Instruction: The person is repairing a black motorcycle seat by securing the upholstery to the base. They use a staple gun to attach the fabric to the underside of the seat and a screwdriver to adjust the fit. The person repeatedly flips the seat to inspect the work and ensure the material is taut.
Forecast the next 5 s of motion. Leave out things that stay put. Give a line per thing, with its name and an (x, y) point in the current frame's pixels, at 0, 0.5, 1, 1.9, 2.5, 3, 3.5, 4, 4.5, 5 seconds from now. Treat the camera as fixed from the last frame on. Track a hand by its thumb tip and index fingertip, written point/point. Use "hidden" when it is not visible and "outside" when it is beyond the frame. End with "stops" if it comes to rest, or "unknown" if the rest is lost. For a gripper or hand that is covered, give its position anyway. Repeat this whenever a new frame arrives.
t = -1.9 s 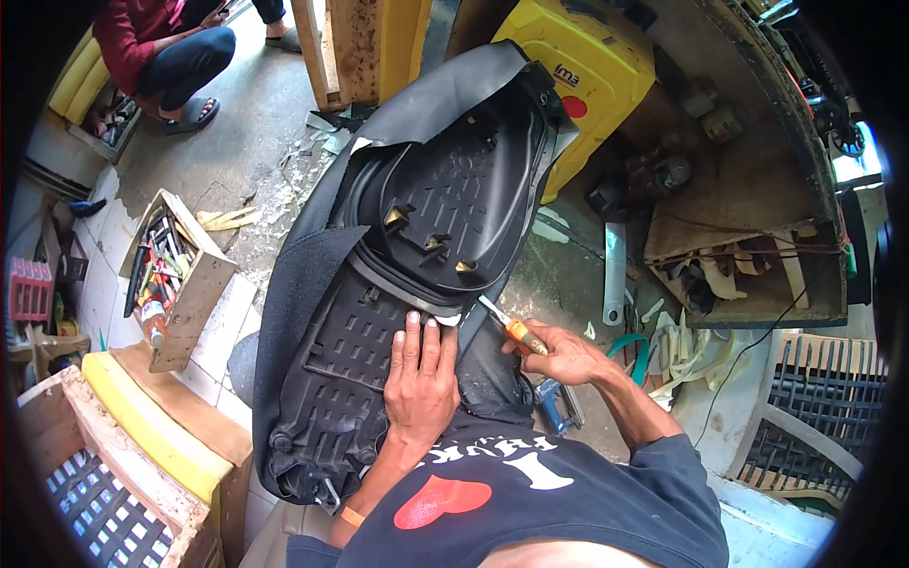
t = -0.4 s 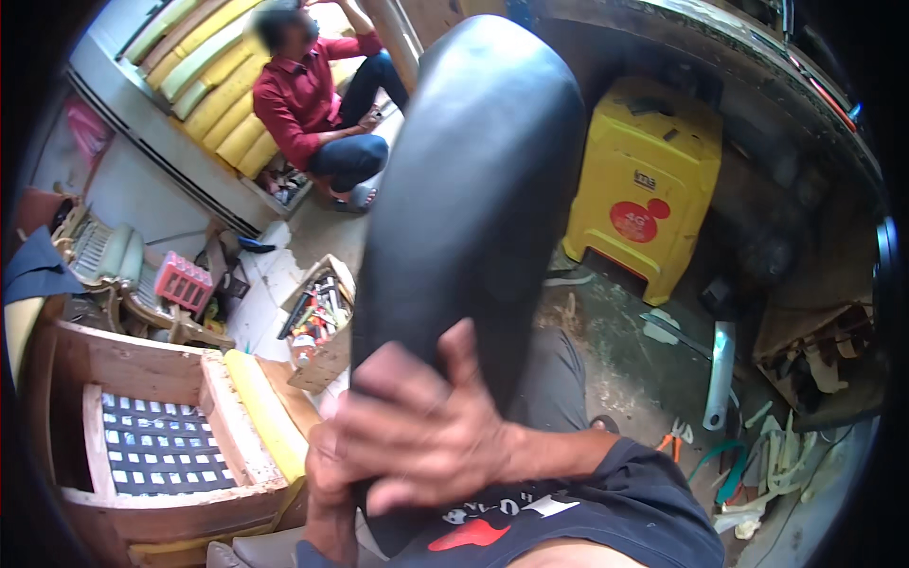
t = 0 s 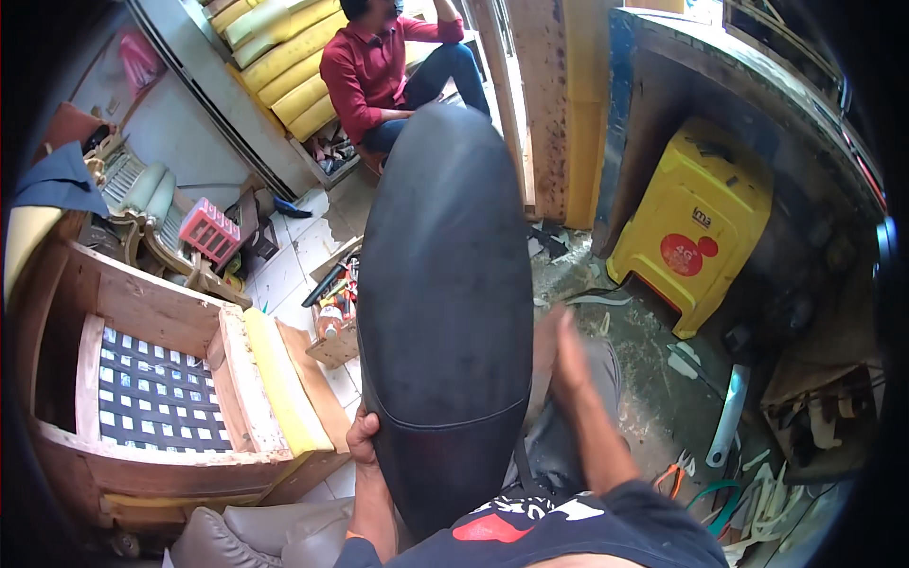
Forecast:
black motorcycle seat: (445, 319) (465, 345) (497, 362) (524, 461) (527, 452) (528, 445) (527, 439) (512, 446) (508, 442) (509, 316)
left hand: (373, 417)/(388, 381) (384, 342)/(412, 337) (490, 452)/(472, 419) (527, 392)/(507, 406) (530, 397)/(512, 384) (518, 387)/(494, 390) (527, 362)/(496, 368) (527, 366)/(493, 376) (575, 422)/(537, 381) (440, 247)/(445, 279)
right hand: (564, 311)/(542, 303) (555, 292)/(515, 302) (539, 282)/(540, 300) (539, 390)/(544, 416) (532, 389)/(535, 400) (540, 407)/(552, 397) (539, 361)/(556, 360) (527, 363)/(541, 372) (538, 365)/(539, 360) (446, 484)/(429, 444)

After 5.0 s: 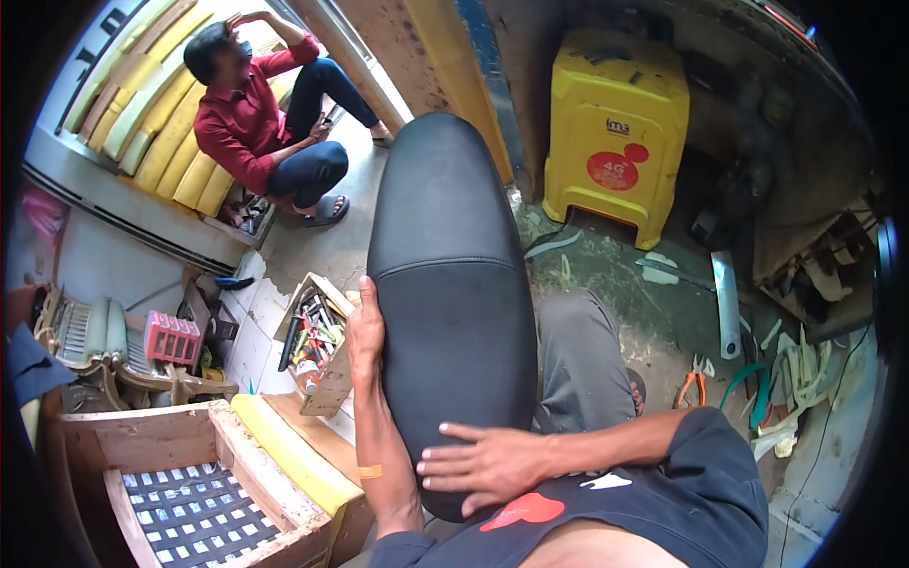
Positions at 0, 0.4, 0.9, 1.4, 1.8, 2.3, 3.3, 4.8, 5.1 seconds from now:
black motorcycle seat: (454, 312) (451, 309) (454, 303) (459, 302) (470, 301) (461, 299) (484, 304) (465, 296) (514, 273)
left hand: (361, 276)/(384, 300) (352, 287)/(378, 301) (364, 286)/(387, 309) (351, 299)/(376, 293) (362, 284)/(393, 304) (353, 300)/(377, 293) (364, 297)/(396, 298) (359, 273)/(393, 288) (519, 341)/(493, 324)
right hand: (467, 497)/(433, 467) (467, 237)/(488, 185) (462, 326)/(501, 263) (376, 340)/(361, 301) (479, 407)/(499, 340) (412, 368)/(406, 300) (379, 217)/(410, 205) (447, 412)/(438, 348) (542, 328)/(504, 271)

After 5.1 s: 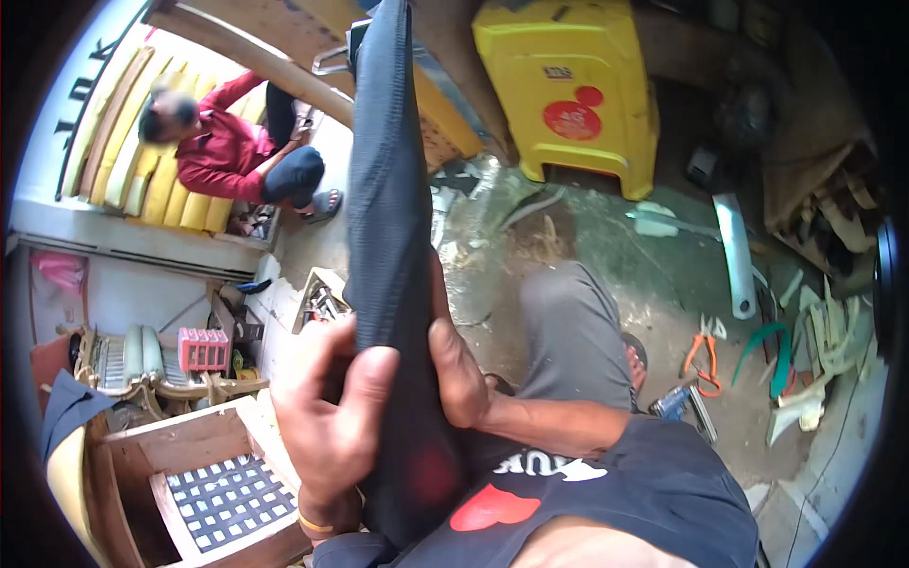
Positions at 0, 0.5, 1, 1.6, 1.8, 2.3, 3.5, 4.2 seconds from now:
black motorcycle seat: (395, 270) (499, 302) (477, 332) (488, 327) (494, 328) (493, 330) (469, 308) (485, 309)
blue pneumatic staple gun: (682, 408) (682, 408) (679, 370) (581, 360) (569, 362) (576, 374) (678, 400) (678, 400)
left hand: (378, 342)/(370, 324) (562, 381)/(560, 350) (559, 388)/(551, 350) (571, 404)/(552, 364) (572, 413)/(561, 369) (567, 423)/(558, 397) (543, 311)/(537, 306) (570, 308)/(542, 282)
right hand: (434, 320)/(409, 262) (632, 357)/(643, 331) (667, 388)/(684, 372) (595, 387)/(601, 364) (585, 383)/(595, 365) (589, 398)/(597, 377) (571, 287)/(555, 248) (576, 281)/(570, 270)

